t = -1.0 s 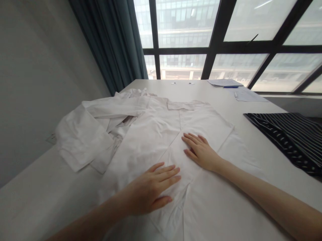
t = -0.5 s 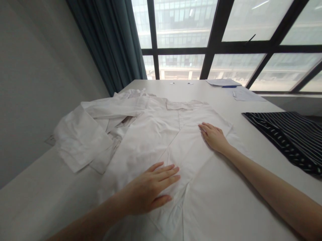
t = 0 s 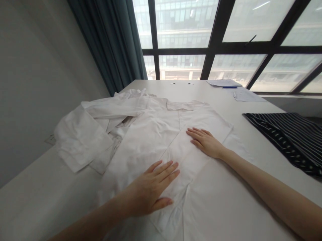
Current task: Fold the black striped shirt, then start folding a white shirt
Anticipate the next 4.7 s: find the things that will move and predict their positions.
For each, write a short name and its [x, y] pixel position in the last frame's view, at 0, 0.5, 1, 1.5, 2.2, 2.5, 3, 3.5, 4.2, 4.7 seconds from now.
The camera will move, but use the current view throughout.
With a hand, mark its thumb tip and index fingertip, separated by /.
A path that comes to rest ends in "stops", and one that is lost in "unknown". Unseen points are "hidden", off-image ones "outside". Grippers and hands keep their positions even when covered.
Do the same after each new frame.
left hand: [169, 200]/[180, 175] [169, 203]/[182, 177] [170, 206]/[181, 177] [172, 211]/[183, 182] [174, 227]/[188, 188] [159, 167]/[163, 157] [155, 163]/[154, 166] [171, 216]/[185, 187] [155, 217]/[164, 216] [171, 192]/[171, 194]
right hand: [192, 141]/[185, 133] [197, 125]/[195, 119] [201, 115]/[202, 110] [200, 116]/[197, 111] [212, 136]/[207, 129] [212, 136]/[208, 129] [213, 135]/[208, 129] [213, 136]/[208, 129] [213, 135]/[209, 130] [210, 139]/[203, 133]

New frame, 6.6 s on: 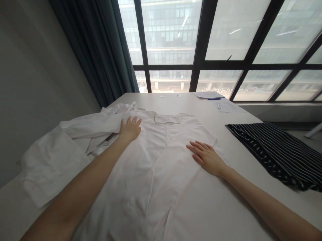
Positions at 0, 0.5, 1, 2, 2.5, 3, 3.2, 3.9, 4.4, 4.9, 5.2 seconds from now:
white button-up shirt: [165, 176] [164, 179] [160, 189] [165, 177] [166, 172] [166, 169] [166, 169] [168, 168] [172, 168] stops
left hand: [139, 127]/[140, 120] [65, 136]/[49, 134] [112, 102]/[126, 113] [122, 132]/[130, 126] [148, 120]/[147, 117] [138, 114]/[139, 110] [143, 115]/[141, 115] [141, 112]/[140, 110] [144, 122]/[144, 117] [137, 124]/[139, 122] [158, 128]/[156, 123]
right hand: [192, 155]/[187, 146] [192, 155]/[187, 146] [187, 154]/[182, 147] [214, 173]/[211, 171] [198, 174]/[194, 165] [213, 200]/[199, 184] [205, 183]/[212, 188] [208, 159]/[205, 149] [194, 145]/[189, 145] [192, 150]/[188, 142] [192, 150]/[188, 142]

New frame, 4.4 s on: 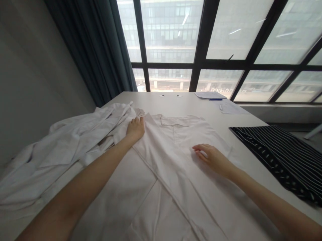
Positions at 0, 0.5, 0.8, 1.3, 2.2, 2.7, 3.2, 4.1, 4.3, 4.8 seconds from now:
white button-up shirt: [172, 175] [172, 175] [172, 174] [173, 173] [171, 183] [167, 188] [169, 191] stops
left hand: [142, 124]/[142, 119] [134, 126]/[136, 124] [158, 131]/[155, 125] [158, 125]/[151, 119] [147, 143]/[147, 135] [162, 171]/[167, 153] [148, 163]/[160, 160] [156, 178]/[167, 178] [152, 176]/[164, 175] [155, 194]/[151, 192]
right hand: [197, 151]/[192, 151] [195, 157]/[190, 147] [195, 157]/[190, 147] [195, 157]/[190, 147] [196, 157]/[192, 149] [222, 199]/[216, 179] [241, 193]/[234, 177] outside/[218, 237] [224, 240]/outside [227, 230]/[227, 240]

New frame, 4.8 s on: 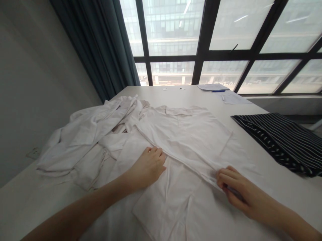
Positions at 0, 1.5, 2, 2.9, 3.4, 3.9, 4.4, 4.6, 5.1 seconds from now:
left hand: [164, 168]/[161, 167] [164, 152]/[163, 154] [170, 162]/[168, 163] [155, 170]/[153, 177] [153, 171]/[147, 178] [148, 169]/[145, 174] [165, 226]/[181, 200] [164, 234]/[181, 200] [158, 166]/[166, 154]
right hand: [225, 190]/[225, 196] [220, 198]/[220, 205] [220, 174]/[213, 166] [192, 130]/[187, 129] [186, 129]/[186, 131] [192, 125]/[189, 124] [191, 128]/[187, 124] [190, 131]/[184, 130] [201, 153]/[196, 147]

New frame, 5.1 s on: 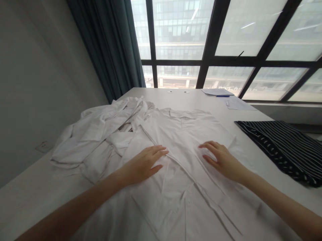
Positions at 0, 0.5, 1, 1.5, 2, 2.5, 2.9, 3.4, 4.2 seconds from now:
left hand: [161, 165]/[169, 154] [168, 156]/[178, 152] [165, 163]/[181, 159] [195, 166]/[201, 159] [188, 151]/[195, 153] [189, 154]/[197, 156] [185, 150]/[195, 154] [181, 144]/[182, 134] [163, 125]/[160, 120]
right hand: [204, 155]/[199, 149] [223, 204]/[221, 209] [221, 195]/[225, 203] [215, 195]/[203, 180] [217, 193]/[204, 180] [217, 185]/[214, 186] [218, 187]/[208, 178] [218, 186]/[207, 176] [221, 187]/[206, 172]

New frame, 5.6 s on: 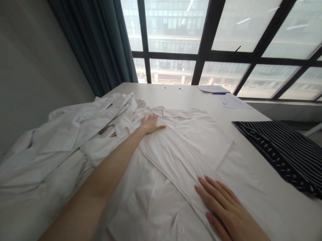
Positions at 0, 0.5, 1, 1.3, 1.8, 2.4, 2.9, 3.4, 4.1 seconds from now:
white button-up shirt: [173, 174] [173, 174] [174, 179] [173, 181] stops
left hand: [165, 126]/[157, 116] [159, 118]/[155, 112] [181, 167]/[181, 148] [153, 140]/[153, 130] [165, 158]/[168, 146] [156, 160]/[160, 149] [164, 181]/[175, 171] [163, 178]/[175, 171] [181, 212]/[189, 184]
right hand: [209, 212]/[196, 189] [209, 211]/[195, 188] [209, 212]/[195, 190] [211, 213]/[196, 193] [211, 212]/[196, 192] [213, 216]/[198, 195] [215, 214]/[200, 199] [216, 214]/[201, 198] [217, 218]/[201, 199]

